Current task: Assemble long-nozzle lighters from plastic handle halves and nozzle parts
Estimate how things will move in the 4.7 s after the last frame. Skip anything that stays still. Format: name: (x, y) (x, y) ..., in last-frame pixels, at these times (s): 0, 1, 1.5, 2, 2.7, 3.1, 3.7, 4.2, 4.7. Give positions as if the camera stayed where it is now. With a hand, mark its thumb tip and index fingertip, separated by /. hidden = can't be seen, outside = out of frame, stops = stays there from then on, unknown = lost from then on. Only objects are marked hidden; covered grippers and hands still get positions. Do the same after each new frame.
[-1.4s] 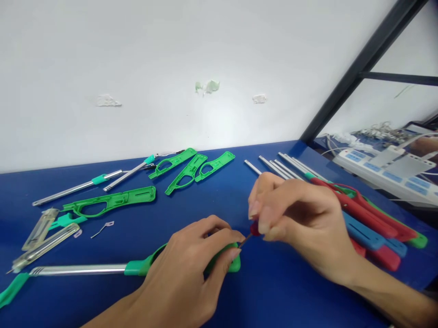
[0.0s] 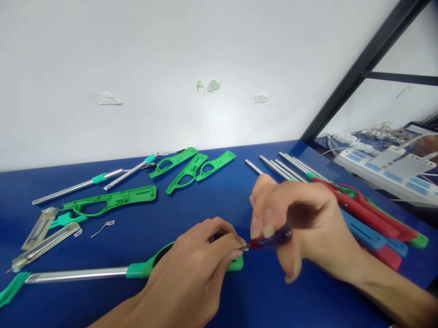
purple and red screwdriver: (261, 241) (262, 241) (261, 236) (267, 232) (261, 224) (257, 228) (262, 236) (262, 237) (272, 244)
right hand: (265, 252)/(274, 231) (269, 268)/(270, 231) (297, 235)/(277, 240) (293, 239)/(280, 221) (284, 219)/(257, 228) (291, 209)/(253, 231) (296, 251)/(270, 227) (281, 258)/(277, 230) (271, 271)/(286, 235)

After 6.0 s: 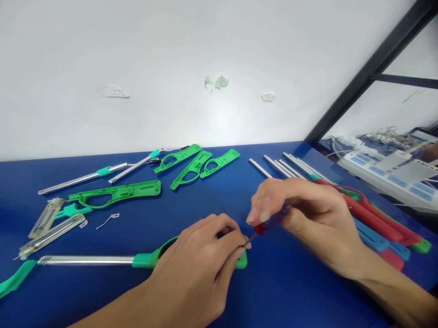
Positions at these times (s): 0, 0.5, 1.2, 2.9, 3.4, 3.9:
purple and red screwdriver: (264, 226) (268, 233) (258, 199) (220, 196) stops
assembled green long-nozzle lighter: (149, 261) (151, 259) (151, 259) (188, 233) (205, 221) (202, 219)
left hand: (236, 244)/(249, 255) (236, 243)/(248, 258) (217, 274)/(253, 254) (241, 274)/(249, 300) (258, 311)/(249, 308) (260, 300)/(249, 305)
right hand: (278, 218)/(264, 219) (282, 247)/(273, 229) (248, 178)/(249, 178) unknown

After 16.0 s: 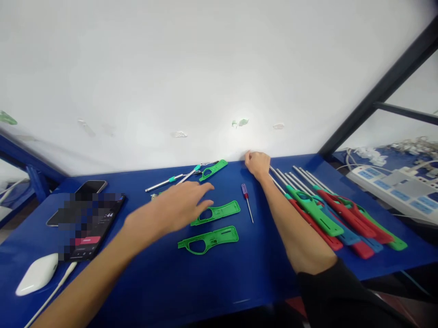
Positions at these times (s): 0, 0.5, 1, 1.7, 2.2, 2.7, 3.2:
green handle half with inner ribs: (209, 240) (209, 240) (209, 235) (209, 236) (212, 237) (220, 244) (224, 243)
left hand: (211, 203)/(212, 191) (215, 231)/(219, 217) (211, 227)/(213, 213) (199, 221)/(208, 212) (212, 233)/(213, 240) (218, 246)/(223, 245) (218, 244)/(224, 238)
right hand: (244, 156)/(249, 151) (241, 169)/(245, 162) (229, 178)/(232, 172) unknown

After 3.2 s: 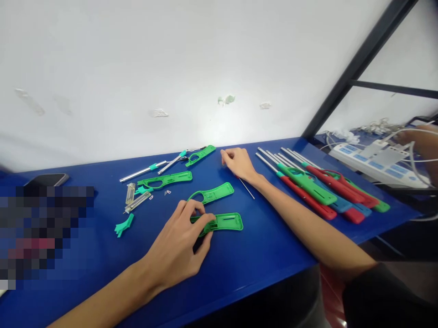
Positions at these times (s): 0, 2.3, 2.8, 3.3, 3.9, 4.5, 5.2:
green handle half with inner ribs: (214, 223) (204, 213) stops
green handle half: (211, 195) (211, 195) (208, 196) (206, 186) (203, 186) (203, 186) (206, 180)
right hand: (216, 159)/(219, 153) (213, 162)/(218, 172) (204, 195)/(204, 192) (205, 182)/(204, 184) (201, 191)/(190, 179) (201, 192)/(193, 185) (204, 186)/(197, 179)

